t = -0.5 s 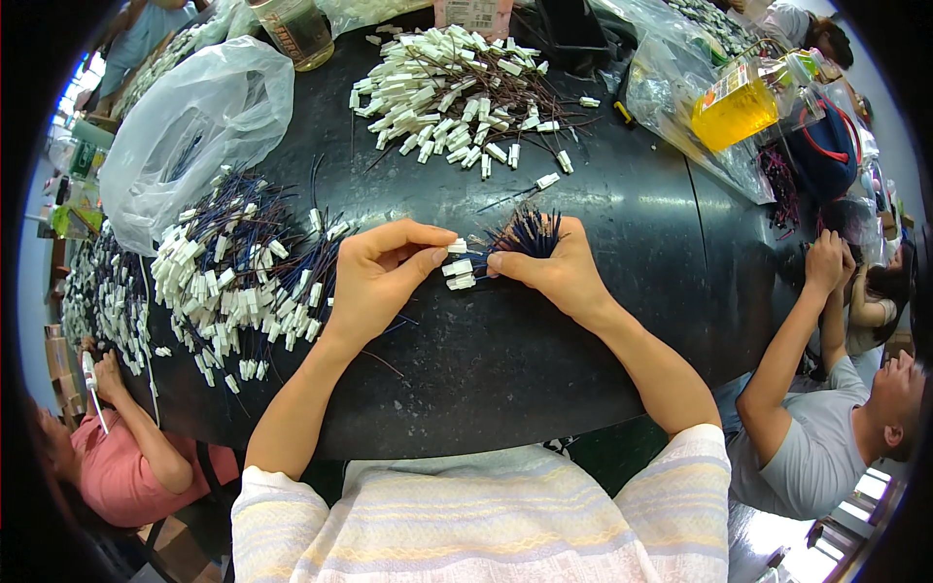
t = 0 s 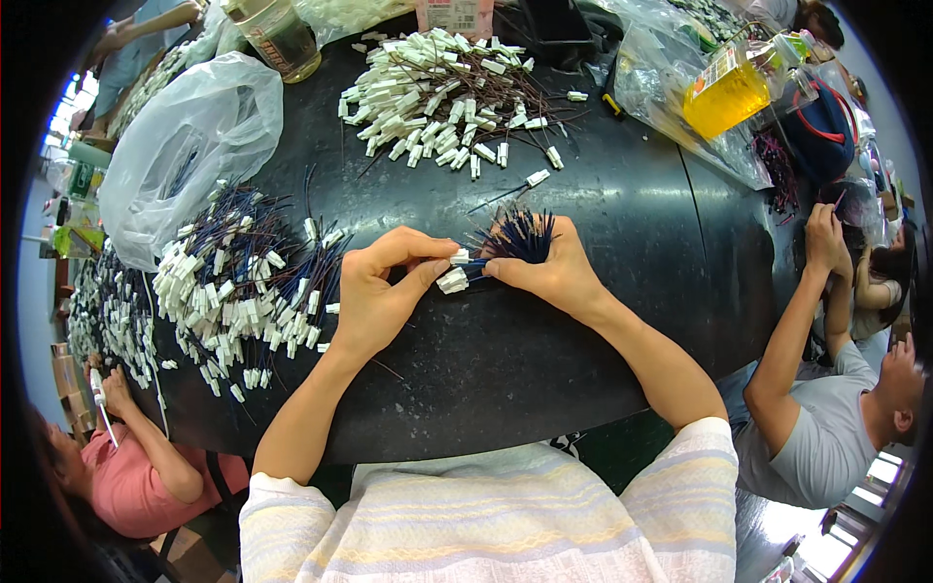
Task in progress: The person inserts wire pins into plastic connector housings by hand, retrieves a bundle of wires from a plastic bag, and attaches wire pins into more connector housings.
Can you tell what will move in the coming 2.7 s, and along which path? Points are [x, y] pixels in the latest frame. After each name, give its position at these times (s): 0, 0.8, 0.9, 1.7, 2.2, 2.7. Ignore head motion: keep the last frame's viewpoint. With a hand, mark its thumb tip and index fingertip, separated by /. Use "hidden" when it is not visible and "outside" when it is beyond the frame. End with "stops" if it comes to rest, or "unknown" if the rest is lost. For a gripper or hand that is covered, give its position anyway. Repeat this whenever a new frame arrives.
white plastic connector housing: [459, 257] [447, 241] [455, 245] [442, 242] [446, 245] [448, 248]
left hand: [446, 264]/[452, 247] [435, 253]/[443, 236] [445, 254]/[450, 237] [435, 253]/[437, 234] [439, 256]/[439, 238] [438, 259]/[442, 243]

